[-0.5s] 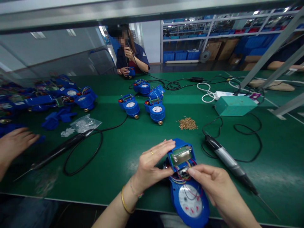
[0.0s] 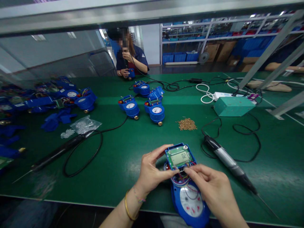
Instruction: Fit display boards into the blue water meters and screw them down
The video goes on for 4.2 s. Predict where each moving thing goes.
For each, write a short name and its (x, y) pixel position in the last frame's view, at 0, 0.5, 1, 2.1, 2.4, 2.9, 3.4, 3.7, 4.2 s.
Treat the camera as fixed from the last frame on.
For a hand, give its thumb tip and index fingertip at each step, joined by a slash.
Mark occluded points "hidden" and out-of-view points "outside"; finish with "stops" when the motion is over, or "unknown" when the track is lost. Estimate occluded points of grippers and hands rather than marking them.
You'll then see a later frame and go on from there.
green LCD display board: (180, 157) (181, 161) (182, 165) (182, 170) (182, 171) (182, 169) (182, 168) (180, 164) (180, 165)
left hand: (179, 172)/(173, 147) (179, 177)/(173, 151) (186, 185)/(182, 157) (191, 185)/(182, 156) (190, 187)/(182, 157) (190, 185)/(181, 156) (191, 185)/(182, 156) (188, 179)/(177, 157) (187, 179)/(177, 157)
right hand: (184, 170)/(184, 179) (184, 172)/(188, 184) (186, 175)/(190, 186) (202, 184)/(204, 188) (199, 170)/(205, 177) (197, 171)/(200, 176) (200, 173)/(202, 177) (194, 170)/(194, 173) (194, 192)/(191, 170)

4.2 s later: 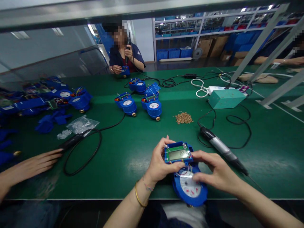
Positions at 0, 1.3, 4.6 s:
right hand: (191, 175)/(188, 157) (189, 157)/(189, 164) unknown

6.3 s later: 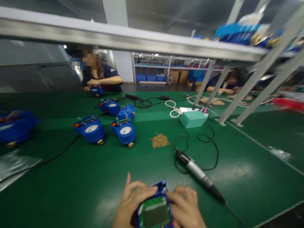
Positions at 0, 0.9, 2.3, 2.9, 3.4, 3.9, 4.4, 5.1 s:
blue water meter: (154, 209) outside outside outside outside stops
green LCD display board: (155, 213) (157, 212) (158, 200) (159, 203) (154, 203) stops
left hand: (157, 220)/(155, 194) outside/(156, 195) (167, 216)/(156, 187) (166, 216)/(155, 187) (165, 217)/(153, 187) (162, 218)/(150, 187) (164, 220)/(152, 188) (161, 219)/(151, 188)
right hand: (172, 208)/(166, 210) (174, 218)/(167, 214) (174, 217)/(176, 204) (189, 210)/(176, 216) (175, 210)/(176, 212) (177, 214)/(176, 217) (180, 224)/(179, 216) (165, 196)/(167, 201)

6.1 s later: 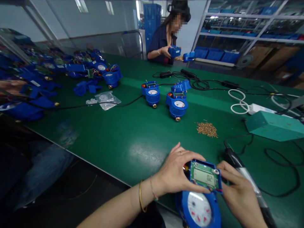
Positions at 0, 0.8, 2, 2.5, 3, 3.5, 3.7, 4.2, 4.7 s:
blue water meter: (199, 198) (200, 199) (199, 198) (194, 198) (195, 200) (197, 195) (197, 195) (195, 192) (192, 175)
left hand: (209, 194)/(206, 165) (211, 194)/(209, 166) (210, 191)/(205, 164) (191, 182)/(195, 164) (198, 189)/(205, 162) (202, 189)/(203, 161) (201, 187)/(201, 161) (201, 196)/(203, 165) (194, 191)/(196, 167)
right hand: (208, 177)/(210, 184) (214, 184)/(211, 181) (205, 183)/(207, 159) (205, 183)/(205, 165) (204, 183)/(203, 164) (220, 190)/(215, 162) (215, 195)/(214, 162) (212, 200)/(218, 169) (201, 125)/(200, 124)

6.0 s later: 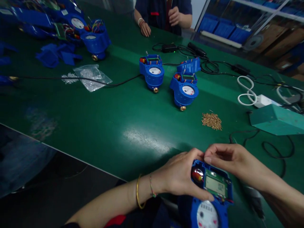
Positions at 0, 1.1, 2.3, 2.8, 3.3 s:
blue water meter: (207, 199) (209, 205) (207, 204) (208, 204) (206, 201)
left hand: (212, 201)/(208, 165) (221, 204)/(211, 162) (223, 205)/(211, 163) (225, 206)/(212, 162) (216, 203)/(210, 162)
right hand: (203, 160)/(207, 165) (205, 167)/(216, 174) unknown

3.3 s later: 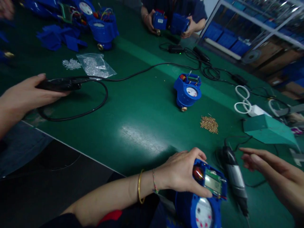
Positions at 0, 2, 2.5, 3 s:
blue water meter: (202, 198) (201, 197) (200, 197) (199, 184)
green LCD display board: (213, 182) (212, 181) (211, 181) (209, 170)
black and silver electric screwdriver: (236, 177) hidden hidden (303, 135)
left hand: (211, 199)/(208, 162) (210, 200)/(209, 169) (210, 199)/(209, 168) (207, 187)/(205, 157)

